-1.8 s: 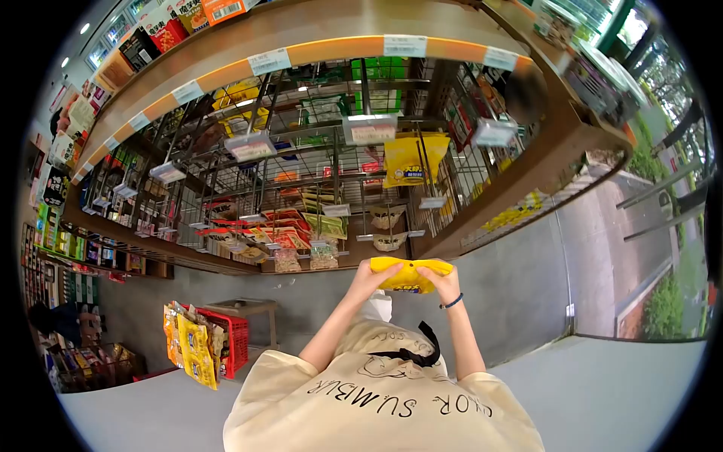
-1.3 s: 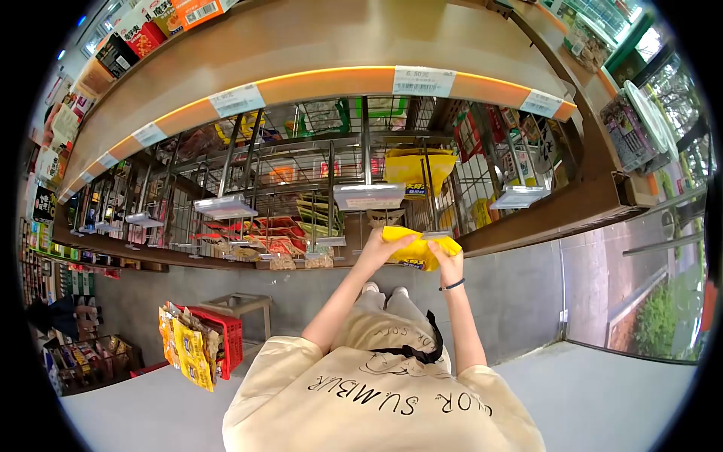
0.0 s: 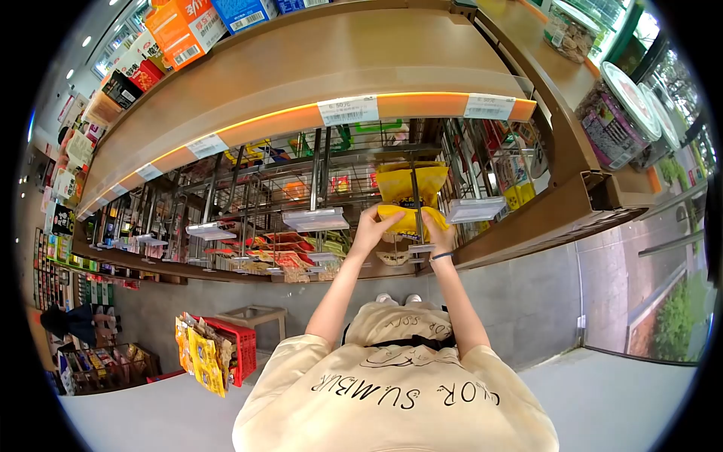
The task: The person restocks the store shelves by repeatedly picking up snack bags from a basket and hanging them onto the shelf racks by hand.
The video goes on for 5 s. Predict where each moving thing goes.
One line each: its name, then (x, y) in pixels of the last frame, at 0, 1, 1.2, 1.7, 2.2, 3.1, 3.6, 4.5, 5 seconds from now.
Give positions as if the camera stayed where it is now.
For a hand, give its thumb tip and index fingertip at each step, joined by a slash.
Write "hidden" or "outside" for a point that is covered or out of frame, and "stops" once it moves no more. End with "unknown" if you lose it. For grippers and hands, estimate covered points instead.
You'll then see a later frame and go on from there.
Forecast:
yellow snack bag: (409, 219) (405, 199) (406, 201) (412, 207) stops
left hand: (400, 215)/(398, 210) (393, 196)/(391, 189) (392, 208)/(385, 197) (385, 278)/(379, 268) (347, 380)/(346, 379) (317, 419)/(317, 416) (214, 381)/(215, 379) (192, 355)/(196, 359) (185, 354)/(189, 352)
right hand: (424, 213)/(426, 210) (427, 186)/(438, 180) (422, 199)/(433, 194) (425, 227)/(440, 222) (426, 314)/(426, 316) (313, 361)/(315, 358) (230, 343)/(230, 341) (195, 332)/(199, 330) (188, 333)/(191, 333)

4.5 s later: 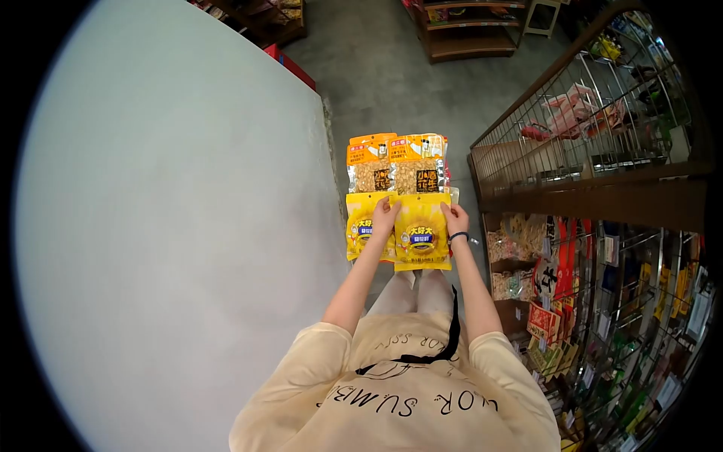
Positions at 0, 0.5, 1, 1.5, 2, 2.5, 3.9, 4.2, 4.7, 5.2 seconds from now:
yellow snack bag: (421, 232) (424, 242) (422, 300) (415, 360) (440, 423) outside outside outside outside outside
left hand: (399, 202)/(388, 197) (408, 215)/(412, 214) (405, 284)/(412, 284) (407, 349)/(412, 348) (447, 428)/(450, 422) outside outside outside outside outside
right hand: (442, 205)/(444, 207) (452, 221)/(450, 221) (449, 299)/(448, 292) (432, 366)/(434, 360) (451, 434)/(455, 429) outside outside outside outside outside

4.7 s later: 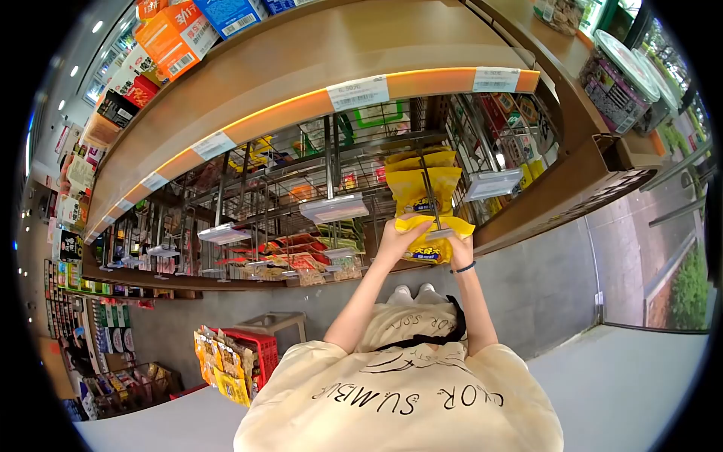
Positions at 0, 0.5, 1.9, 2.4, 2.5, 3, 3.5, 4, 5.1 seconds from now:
yellow snack bag: (429, 237) (428, 228) (423, 207) (423, 204) (421, 205) (422, 213) stops
left hand: (427, 226)/(426, 222) (419, 217)/(417, 212) (410, 196)/(409, 191) (413, 222)/(400, 212) (414, 229)/(397, 217) (413, 301)/(412, 290) (359, 401)/(354, 393) (336, 433)/(333, 425) (229, 409)/(232, 406)
right hand: (445, 230)/(445, 221) (440, 217)/(441, 210) (438, 192)/(439, 187) (445, 204)/(443, 199) (443, 211)/(441, 206) (436, 238)/(448, 233) (366, 357)/(365, 354) (344, 365)/(344, 363) (240, 371)/(242, 371)

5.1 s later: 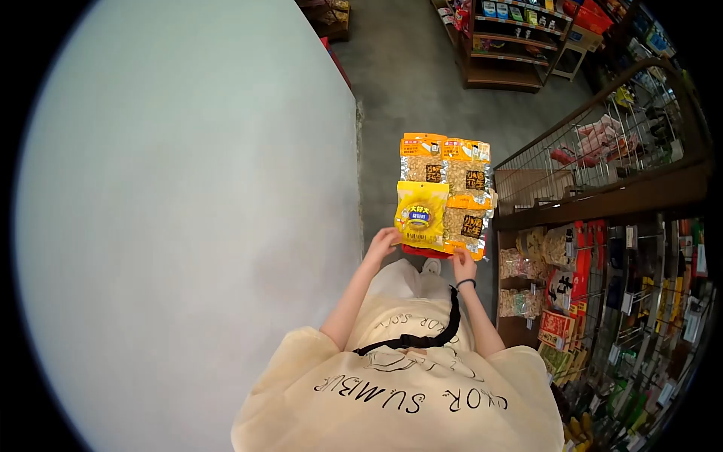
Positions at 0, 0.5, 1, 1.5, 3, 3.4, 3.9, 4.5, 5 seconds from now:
yellow snack bag: (420, 215) (420, 215) (422, 216) (421, 218) (478, 389) outside outside outside outside
left hand: (395, 233)/(397, 231) (396, 193)/(390, 192) (399, 191)/(398, 196) (404, 198)/(405, 203) (477, 387)/(489, 387) outside outside outside outside
right hand: (457, 253)/(455, 251) (448, 221)/(452, 225) (440, 199)/(447, 205) (441, 205)/(445, 210) (483, 416)/(489, 411) outside outside outside outside

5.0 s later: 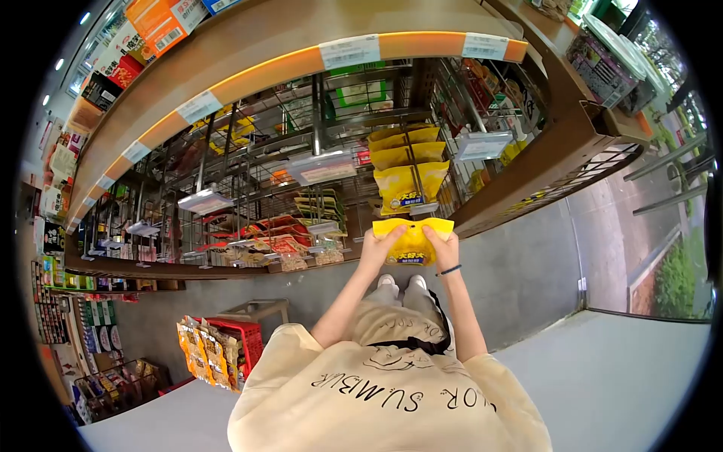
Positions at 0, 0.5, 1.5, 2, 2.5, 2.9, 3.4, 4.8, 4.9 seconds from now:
yellow snack bag: (411, 241) (413, 215) (411, 200) stops
left hand: (402, 229)/(403, 226) (406, 203)/(407, 200) (406, 185)/(406, 184) (407, 181)/(406, 180) (403, 209)/(389, 203) (412, 288)/(408, 279) (382, 367)/(373, 359) (288, 402)/(287, 400) (275, 394)/(274, 391)
right hand: (426, 229)/(425, 225) (430, 203)/(428, 198) (428, 178)/(432, 173) (429, 174)/(433, 171) (427, 203)/(442, 192) (413, 257)/(435, 234) (458, 290)/(456, 290) (271, 335)/(272, 335) (265, 330)/(266, 330)

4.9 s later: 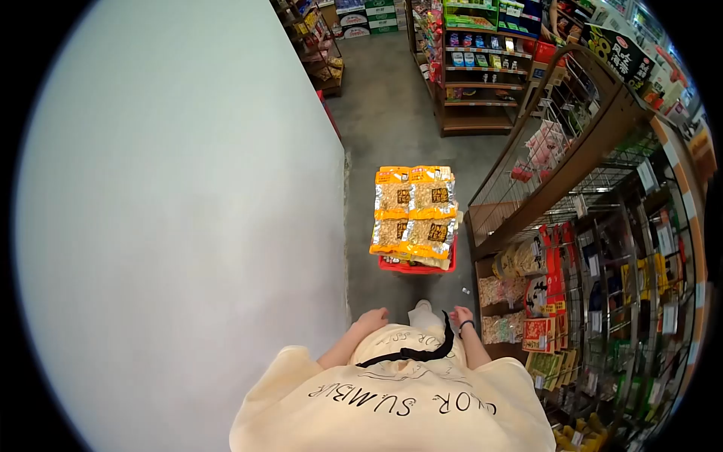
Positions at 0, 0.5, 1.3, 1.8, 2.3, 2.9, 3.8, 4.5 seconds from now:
orange peanut bag: (433, 192) (433, 192) (433, 192) (431, 193) (430, 191) (432, 202) (476, 381) outside
left hand: (387, 323)/(386, 315) (408, 272)/(408, 268) (404, 198)/(399, 195) (418, 182)/(407, 175) (419, 179)/(411, 181) (422, 181)/(420, 185) (491, 375)/(492, 373) outside
right hand: (457, 307)/(454, 306) (456, 305)/(455, 303) (458, 206)/(459, 203) (446, 189)/(457, 191) (442, 187)/(451, 188) (448, 208)/(449, 210) (482, 392)/(480, 389) outside

